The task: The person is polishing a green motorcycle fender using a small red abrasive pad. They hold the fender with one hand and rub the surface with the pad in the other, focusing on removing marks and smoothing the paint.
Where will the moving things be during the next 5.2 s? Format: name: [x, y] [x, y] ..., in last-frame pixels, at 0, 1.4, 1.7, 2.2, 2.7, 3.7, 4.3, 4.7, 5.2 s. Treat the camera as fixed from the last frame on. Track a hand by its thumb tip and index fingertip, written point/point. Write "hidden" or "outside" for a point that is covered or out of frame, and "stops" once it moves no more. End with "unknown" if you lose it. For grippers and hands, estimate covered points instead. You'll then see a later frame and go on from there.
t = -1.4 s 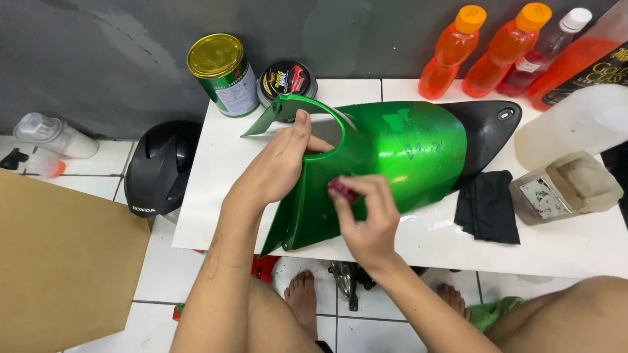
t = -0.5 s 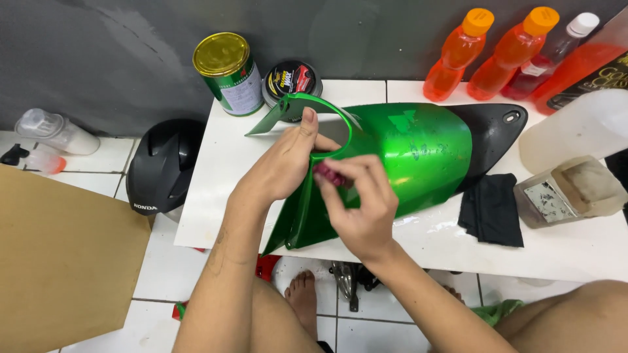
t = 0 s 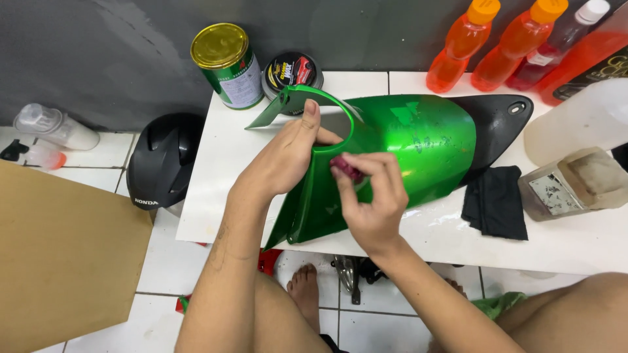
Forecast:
small red abrasive pad: [346, 168] [340, 205] [362, 190] [362, 191] [354, 199] [344, 212] [331, 230] [360, 216] [384, 201]
left hand: [299, 100]/[345, 154] [322, 110]/[345, 153] [326, 110]/[346, 150] [336, 114]/[346, 148] [338, 114]/[343, 148] [339, 114]/[336, 157] [338, 116]/[347, 147] [342, 117]/[310, 145] [347, 139]/[308, 161]
right hand: [338, 166]/[344, 158] [331, 205]/[338, 197] [355, 187]/[363, 184] [357, 189]/[363, 189] [349, 197]/[354, 193] [340, 209]/[345, 206] [327, 232]/[329, 221] [356, 215]/[360, 205] [382, 203]/[384, 194]

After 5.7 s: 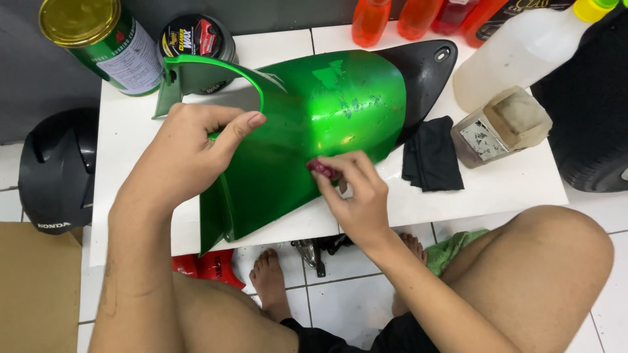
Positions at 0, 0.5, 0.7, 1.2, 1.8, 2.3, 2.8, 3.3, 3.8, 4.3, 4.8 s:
green motorcycle fender with black tip: [309, 137] [311, 134] [314, 129] [314, 128] [315, 123] [314, 127] [314, 129] [307, 138] [315, 141] [311, 144] [309, 145]
small red abrasive pad: [323, 171] [345, 162] [376, 136] [357, 144] [336, 136] [323, 151] [382, 133] [375, 152] [382, 154] [400, 144] [387, 147]
left hand: [260, 113]/[212, 147] [266, 130]/[257, 133] [269, 127]/[247, 134] [272, 154]/[250, 127] [277, 160]/[249, 129] [272, 196]/[243, 132] [262, 182]/[236, 136] [246, 170]/[221, 135] [258, 165]/[232, 135] [252, 178]/[222, 147] [254, 182]/[222, 147]
right hand: [318, 170]/[318, 160] [338, 164]/[342, 156] [370, 137]/[375, 131] [349, 147]/[353, 133] [328, 138]/[332, 125] [316, 154]/[320, 141] [377, 132]/[382, 126] [370, 154]/[374, 144] [377, 155]/[382, 145] [397, 143]/[399, 137] [380, 148]/[383, 138]

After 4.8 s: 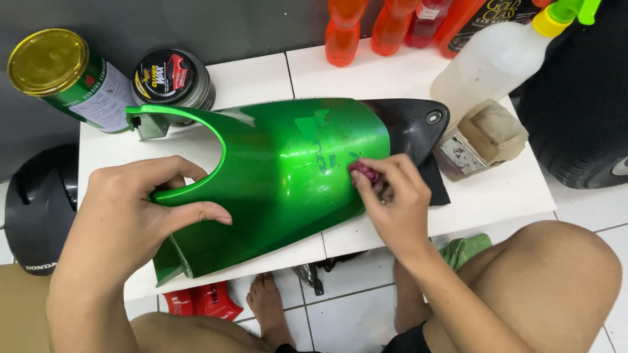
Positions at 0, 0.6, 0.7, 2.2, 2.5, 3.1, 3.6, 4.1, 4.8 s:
green motorcycle fender with black tip: [283, 177] [283, 179] [282, 177] [274, 187] [269, 188] [270, 180] [267, 171] stops
small red abrasive pad: [364, 172] [354, 158] [331, 178] [276, 181] [267, 185] [266, 177] [244, 177] [251, 171] [282, 153]
left hand: [228, 221]/[193, 188] [234, 216]/[192, 191] [235, 216]/[191, 191] [168, 208]/[215, 194] [152, 206]/[214, 195] [153, 189]/[215, 183] [147, 188]/[214, 186] [146, 187]/[219, 184] [192, 167]/[220, 184]
right hand: [357, 173]/[359, 163] [345, 165]/[343, 155] [326, 182]/[323, 169] [273, 182]/[264, 173] [261, 186]/[254, 176] [261, 182]/[257, 168] [240, 183]/[231, 169] [248, 177]/[237, 162] [277, 158]/[273, 149]

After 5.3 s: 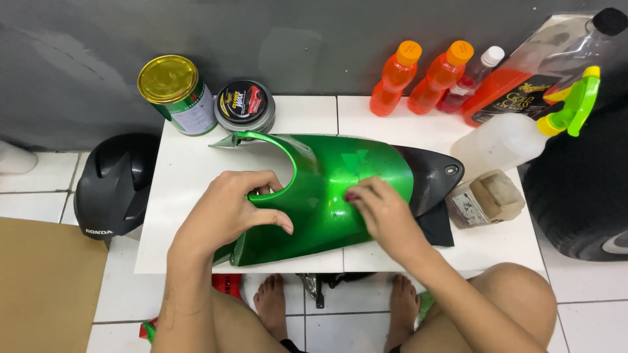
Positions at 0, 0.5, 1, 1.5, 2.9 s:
small red abrasive pad: [352, 196] [372, 199] [398, 193] [413, 190] [411, 206]
right hand: [355, 200]/[347, 192] [369, 200]/[365, 191] [393, 194]/[395, 186] [411, 191]/[412, 185] [406, 208]/[409, 199]

